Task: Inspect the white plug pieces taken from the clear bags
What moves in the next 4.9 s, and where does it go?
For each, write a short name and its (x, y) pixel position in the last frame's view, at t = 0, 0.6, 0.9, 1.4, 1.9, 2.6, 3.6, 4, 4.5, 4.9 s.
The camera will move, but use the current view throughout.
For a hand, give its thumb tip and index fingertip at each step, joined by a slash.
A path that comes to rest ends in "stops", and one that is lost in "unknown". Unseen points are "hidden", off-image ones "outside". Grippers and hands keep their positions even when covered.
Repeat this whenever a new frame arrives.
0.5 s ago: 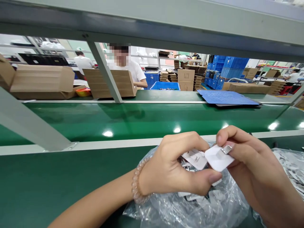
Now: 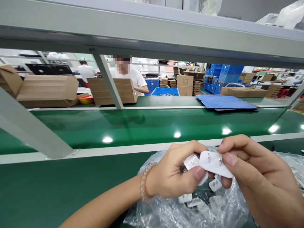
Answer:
handful of white plug pieces: (194, 166) (206, 170) (198, 167) (188, 149) (181, 156) (179, 157) (176, 158) (196, 158) (183, 148) (183, 154)
white plug piece: hidden (208, 169) (203, 166) (216, 152) (208, 155) (205, 160) (280, 123) hidden hidden hidden
left hand: (208, 167)/(211, 166) (219, 172)/(216, 175) (221, 172)/(212, 179) (208, 151)/(203, 151) (193, 153)/(201, 157) (201, 159)/(196, 161) (197, 155)/(211, 163) (217, 158)/(216, 160) (193, 131)/(188, 131) (198, 135)/(196, 136)
right hand: (220, 150)/(214, 154) outside (214, 191)/(214, 178) (229, 158)/(222, 158) (226, 159)/(213, 155) (223, 167)/(213, 165) (293, 137)/(294, 124) outside (190, 149)/(189, 144) (200, 152)/(197, 149)

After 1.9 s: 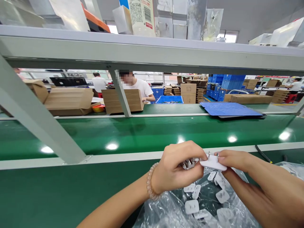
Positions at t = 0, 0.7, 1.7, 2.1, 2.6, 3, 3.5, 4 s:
handful of white plug pieces: (189, 163) (187, 164) (185, 165) (202, 166) (189, 156) (190, 162) stops
white plug piece: (213, 163) (210, 167) (277, 134) hidden hidden hidden hidden hidden
white plug piece: hidden hidden hidden hidden (198, 151) (201, 155) (209, 146) (211, 166)
left hand: (199, 161)/(207, 165) (207, 167)/(203, 168) (203, 163)/(215, 170) (222, 166)/(220, 168) (199, 141)/(194, 140) (203, 144)/(201, 144) (204, 141)/(200, 146) (214, 172)/(202, 169)
right hand: (230, 167)/(218, 163) (227, 175)/(218, 172) (290, 147)/(288, 135) outside (196, 157)/(195, 152) (206, 160)/(203, 158) (215, 148)/(213, 140) (211, 158)/(210, 163)

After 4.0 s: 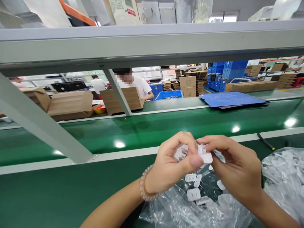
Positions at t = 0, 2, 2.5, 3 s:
handful of white plug pieces: (181, 153) hidden (197, 159) hidden

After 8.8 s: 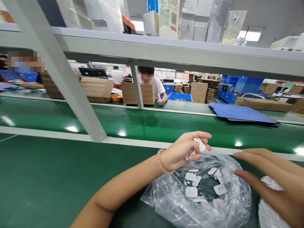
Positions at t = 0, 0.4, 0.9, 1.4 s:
white plug piece: (200, 144) (207, 143) (213, 152) (212, 148)
left hand: (198, 153)/(208, 141) (216, 145)/(214, 144) (219, 162)/(219, 145) (208, 149)/(211, 149)
right hand: (237, 172)/(231, 158) (211, 152)/(205, 150) (220, 152)/(217, 149) (216, 155)/(222, 150)

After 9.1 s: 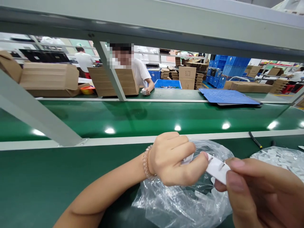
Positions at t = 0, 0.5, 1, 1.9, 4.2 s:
handful of white plug pieces: (189, 158) (211, 169) (238, 182) hidden hidden
white plug piece: (218, 168) (240, 140) (289, 166) hidden hidden
white plug piece: hidden hidden (242, 171) (232, 170) (229, 217)

